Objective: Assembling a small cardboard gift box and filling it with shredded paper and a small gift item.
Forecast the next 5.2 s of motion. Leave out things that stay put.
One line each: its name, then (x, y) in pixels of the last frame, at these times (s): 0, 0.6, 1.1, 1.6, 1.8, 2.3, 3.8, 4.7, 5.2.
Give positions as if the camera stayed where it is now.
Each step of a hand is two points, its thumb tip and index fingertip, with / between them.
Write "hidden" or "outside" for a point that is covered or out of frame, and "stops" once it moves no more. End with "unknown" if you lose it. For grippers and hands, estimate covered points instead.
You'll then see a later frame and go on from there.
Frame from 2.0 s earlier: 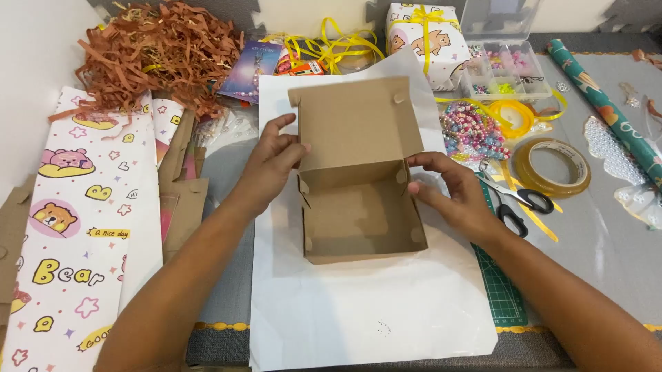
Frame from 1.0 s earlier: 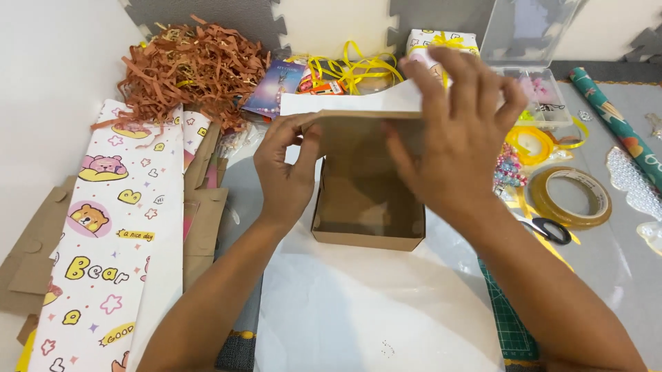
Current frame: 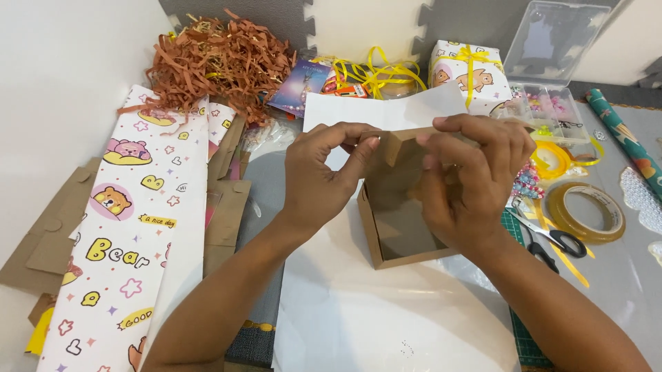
small brown cardboard box with hinged lid: (412, 196) (426, 195) (442, 187) (440, 188) (441, 186) (440, 184) (440, 188) (443, 185) (436, 173)
left hand: (373, 139)/(379, 139) (379, 150)/(384, 144) (381, 152)/(382, 150) (388, 161)/(383, 162) (390, 164)/(383, 165) (388, 162)/(382, 163) (395, 166)/(391, 168) (383, 145)/(392, 148) (396, 160)/(411, 141)
right hand: (439, 151)/(428, 144) (396, 174)/(408, 172) (408, 155)/(409, 157) (405, 160)/(404, 158) (403, 162)/(403, 162) (400, 162)/(404, 161) (406, 167)/(408, 166) (405, 161)/(396, 159) (395, 186)/(398, 156)

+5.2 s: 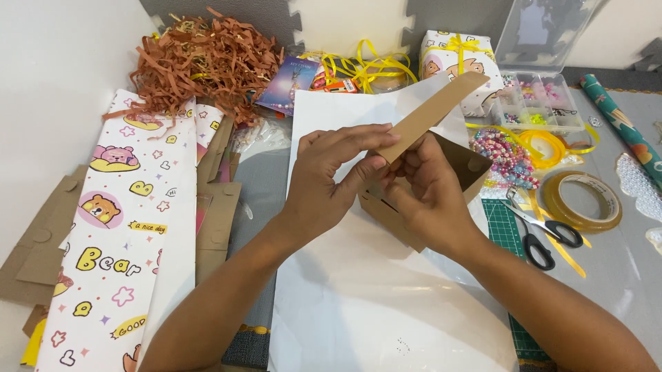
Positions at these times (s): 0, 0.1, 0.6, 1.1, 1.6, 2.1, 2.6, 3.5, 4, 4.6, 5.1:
small brown cardboard box with hinged lid: (424, 170) (424, 171) (408, 176) (415, 196) (420, 191) (420, 188) (418, 187) (403, 190) (387, 197) (371, 193) (364, 207)
left hand: (383, 159)/(397, 139) (382, 159)/(394, 140) (388, 169)/(391, 162) (379, 178)/(392, 175) (367, 179)/(399, 174) (352, 161)/(395, 163) (378, 171)/(382, 131) (405, 131)/(427, 132) (375, 126)/(434, 128) (401, 177)/(412, 175) (417, 201)/(411, 201)
right hand: (384, 185)/(386, 154) (377, 190)/(383, 159) (378, 184)/(370, 177) (384, 176)/(371, 164) (384, 171)/(377, 161) (370, 187)/(370, 179) (375, 187)/(372, 178) (444, 123)/(437, 114) (438, 132)/(428, 127) (427, 143)/(424, 136) (439, 179)/(427, 163)

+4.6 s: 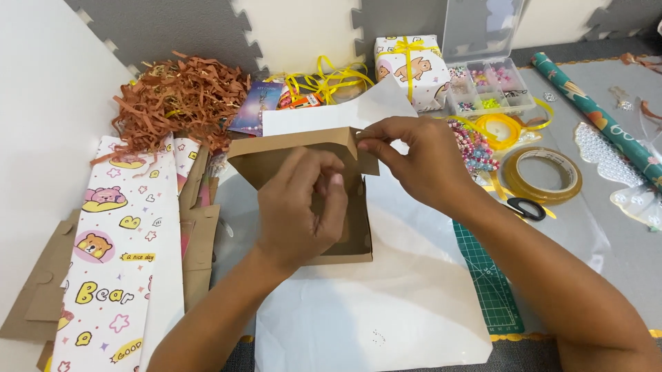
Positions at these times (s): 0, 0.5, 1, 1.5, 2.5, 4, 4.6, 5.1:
small brown cardboard box with hinged lid: (316, 194) (312, 208) stops
left hand: (333, 175)/(343, 173) (356, 195)/(354, 196) (361, 193)/(356, 190) (362, 194)/(357, 191) (365, 194)/(361, 191) (365, 200)/(358, 185) (369, 200)/(362, 178) (364, 202)/(359, 195)
right hand: (364, 142)/(360, 136) (376, 172)/(361, 160) (379, 181)/(373, 178) (381, 186)/(379, 181) (375, 190)/(375, 188) (376, 193)/(377, 191) (378, 193)/(375, 196) (370, 205)/(381, 192)

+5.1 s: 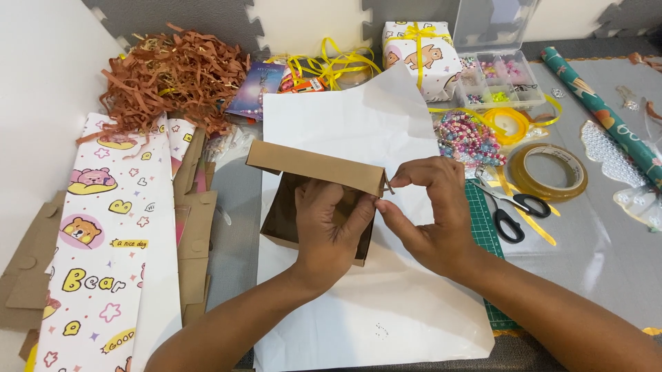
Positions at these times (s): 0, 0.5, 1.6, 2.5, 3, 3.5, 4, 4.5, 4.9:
small brown cardboard box with hinged lid: (318, 202) (321, 205) (319, 211) (311, 198) (323, 188) (356, 203) (346, 224) (342, 238) (352, 232)
left hand: (376, 195)/(370, 188) (382, 192)/(379, 190) (377, 191)/(381, 171) (376, 191)/(364, 188) (376, 197)/(368, 202) (358, 166)/(359, 136) (388, 202)/(400, 206) (386, 215)/(404, 201) (370, 187)/(374, 160)
right hand: (382, 199)/(394, 186) (388, 191)/(400, 196) (393, 195)/(389, 194) (394, 192)/(376, 190) (370, 214)/(384, 168) (412, 180)/(398, 143) (399, 194)/(381, 167) (398, 198)/(390, 149) (403, 185)/(393, 142)

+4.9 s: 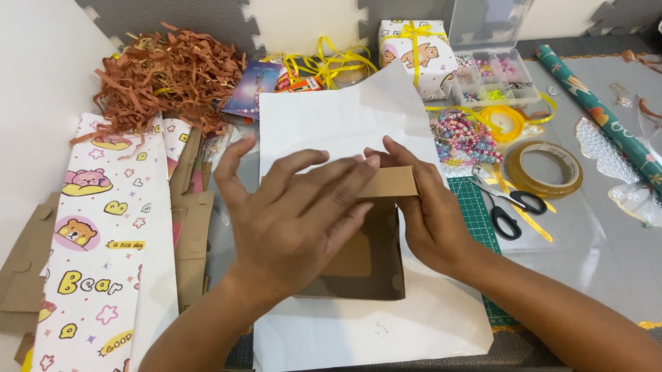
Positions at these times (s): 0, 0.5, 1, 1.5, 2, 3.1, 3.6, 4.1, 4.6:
small brown cardboard box with hinged lid: (350, 232) (343, 225) (360, 216) (353, 206) (354, 207) (376, 212) (376, 209) (359, 186) (357, 172)
left hand: (367, 188)/(371, 161) (308, 193)/(300, 126) (278, 178)/(305, 106) (277, 171)/(289, 99) (289, 163)/(313, 120) (308, 161)/(291, 111) (310, 162)/(336, 120) (318, 135)/(266, 82) (300, 133)/(312, 125)
right hand: (400, 185)/(390, 142) (399, 182)/(399, 134) (416, 169)/(422, 108) (440, 143)/(402, 122) (410, 157)/(400, 122) (449, 158)/(436, 123) (443, 138)/(434, 99) (408, 158)/(397, 155) (409, 156)/(394, 163)

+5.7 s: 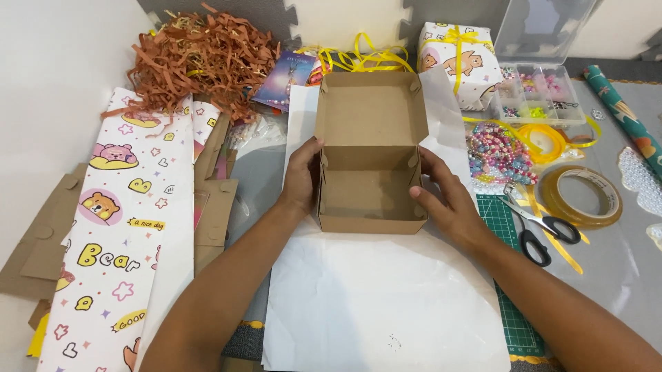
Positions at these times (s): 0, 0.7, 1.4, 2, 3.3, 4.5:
small brown cardboard box with hinged lid: (370, 160) (368, 168) (355, 176) stops
bunch of brown and tan shredded paper: (203, 62) (203, 62) (203, 62) (203, 62) (199, 62) (188, 61)
left hand: (324, 132)/(339, 132) (307, 134)/(318, 140) (173, 122)/(181, 114) (197, 89)/(119, 20) (193, 16)/(153, 19) (178, 40)/(180, 35)
right hand: (407, 182)/(412, 142) (428, 172)/(419, 143) (422, 168)/(406, 156) (409, 187)/(401, 186) (409, 198)/(403, 194) (410, 195)/(401, 198)

